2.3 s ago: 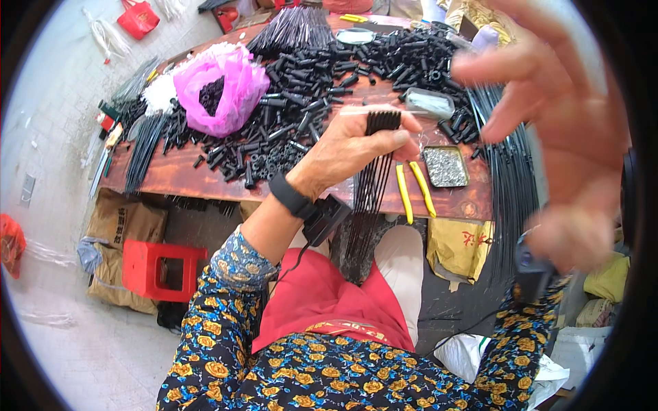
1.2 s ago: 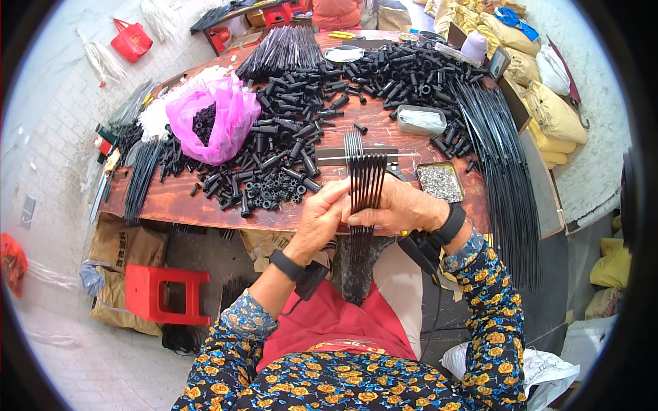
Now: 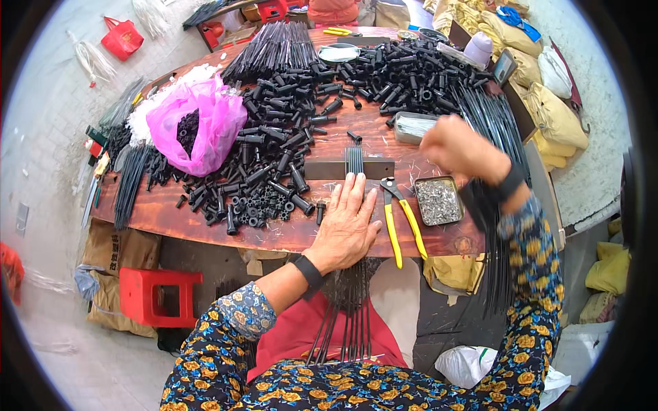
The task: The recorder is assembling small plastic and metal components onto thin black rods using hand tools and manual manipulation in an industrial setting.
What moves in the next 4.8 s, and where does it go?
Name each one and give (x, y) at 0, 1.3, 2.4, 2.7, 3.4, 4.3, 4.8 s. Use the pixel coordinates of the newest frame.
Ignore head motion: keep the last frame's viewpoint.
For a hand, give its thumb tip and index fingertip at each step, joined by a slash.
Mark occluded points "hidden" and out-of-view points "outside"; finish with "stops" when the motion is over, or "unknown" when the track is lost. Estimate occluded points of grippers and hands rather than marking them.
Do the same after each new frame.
right hand: (427, 154)/(429, 153) (390, 154)/(383, 148) (393, 147)/(388, 143) stops

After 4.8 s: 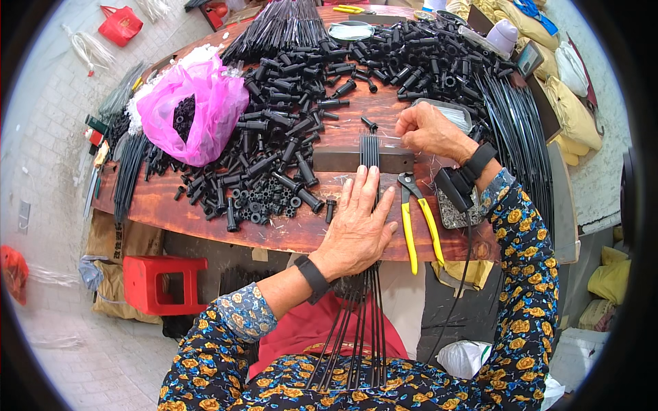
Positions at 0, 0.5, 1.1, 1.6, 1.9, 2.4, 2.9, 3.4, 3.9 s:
thin metal wire: (386, 137) (376, 136) (388, 137) (376, 138) (376, 137) (373, 138) stops
right hand: (407, 137)/(404, 136) (396, 135)/(390, 132) (414, 137)/(411, 133) (410, 146)/(397, 134) stops

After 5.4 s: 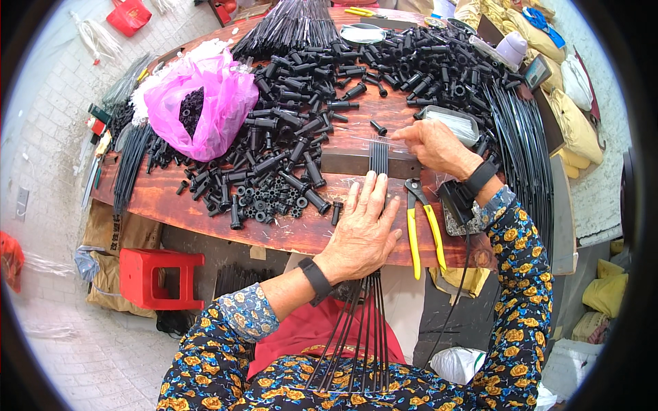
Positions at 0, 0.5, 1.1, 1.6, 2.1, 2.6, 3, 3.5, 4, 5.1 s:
bundle of thin black rods: hidden hidden (365, 275) (365, 273) (361, 277) (403, 211) (402, 331) (323, 345) (302, 301) (350, 329)
thin metal wire: (372, 140) (371, 140) (370, 140) (368, 141) (372, 140) (366, 220) (355, 298) (336, 383) hidden hidden
right hand: (414, 145)/(396, 135) (410, 139)/(395, 133) (409, 139)/(391, 133) (392, 130)/(375, 115) (380, 305)/(352, 278) (365, 270)/(368, 239) (464, 356)/(483, 243) (377, 271)/(377, 271) (322, 350)/(330, 290) (330, 334)/(332, 318)

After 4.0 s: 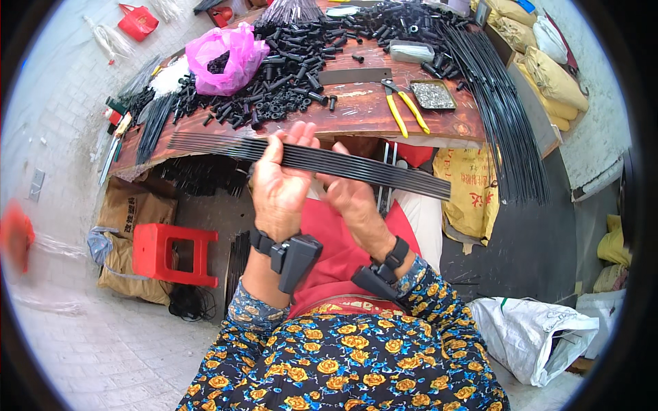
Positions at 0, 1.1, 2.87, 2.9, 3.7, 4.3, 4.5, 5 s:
bundle of thin black rods: (314, 161) (355, 152) (344, 219) (343, 218) (339, 217) (335, 206) (341, 202) (346, 200)
left hand: (271, 136)/(283, 131) (303, 129)/(317, 125) (324, 170)/(330, 163) (325, 169)/(330, 162) (324, 161)/(326, 159) (310, 145)/(318, 144) (313, 143)/(320, 142) (264, 120)/(258, 123)
right hand: (335, 187)/(336, 152) (339, 153)/(339, 152) (325, 183)/(324, 199) (325, 182)/(324, 197) (323, 176)/(319, 193) (327, 177)/(320, 184) (332, 171)/(325, 184) (335, 172)/(330, 191)

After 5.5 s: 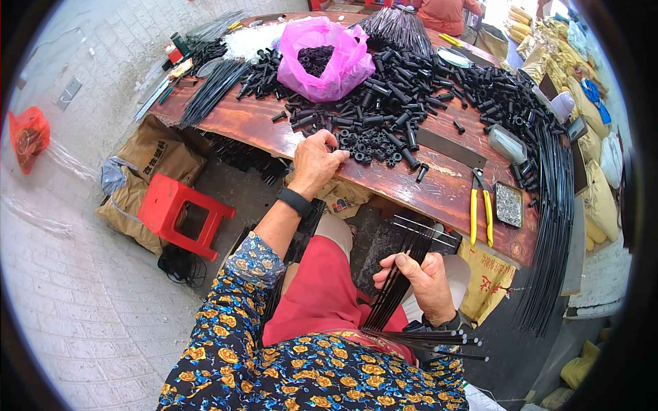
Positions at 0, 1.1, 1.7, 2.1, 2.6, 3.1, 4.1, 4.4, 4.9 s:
short black plastic notched cap: hidden hidden hidden hidden hidden (393, 211) (407, 213) stops
long black plastic runner sleeve: hidden hidden (281, 137) (298, 152) (329, 179) (369, 217) (380, 215) stops
left hand: (345, 154)/(333, 149) (293, 129)/(293, 125) (283, 131)/(280, 130) (274, 103)/(274, 105) (274, 109)/(271, 117) (393, 214)/(398, 202) (400, 212)/(407, 192) (397, 214)/(406, 192) (398, 216)/(407, 203)

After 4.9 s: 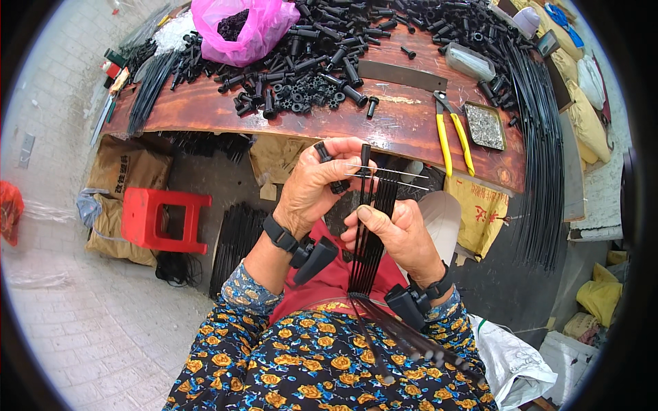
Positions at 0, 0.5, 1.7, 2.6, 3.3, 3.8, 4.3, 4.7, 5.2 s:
thin metal wire: (393, 172) (384, 165) (381, 169) (381, 165) (383, 168) (380, 168) (378, 165) (374, 164) (382, 160)
short black plastic notched cap: (365, 160) (353, 156) (350, 169) (348, 163) (354, 169) (351, 168) (352, 168) (351, 166) (363, 160)
long black plastic runner sleeve: (331, 167) (321, 175) (320, 191) (317, 189) (324, 194) (322, 190) (321, 186) (319, 186) (324, 190)
left hand: (350, 162)/(359, 145) (348, 161)/(353, 148) (340, 174)/(349, 164) (334, 165)/(344, 161) (339, 171)/(354, 168) (342, 168)/(345, 145) (336, 169)/(338, 140) (339, 168)/(337, 139) (350, 177)/(345, 138)
right hand: (361, 207)/(351, 224) (354, 206)/(342, 212) (356, 203)/(349, 218) (355, 197)/(360, 219) (360, 201)/(353, 205) (359, 202)/(359, 216) (362, 200)/(356, 206) (362, 189)/(359, 187) (365, 185)/(357, 162)

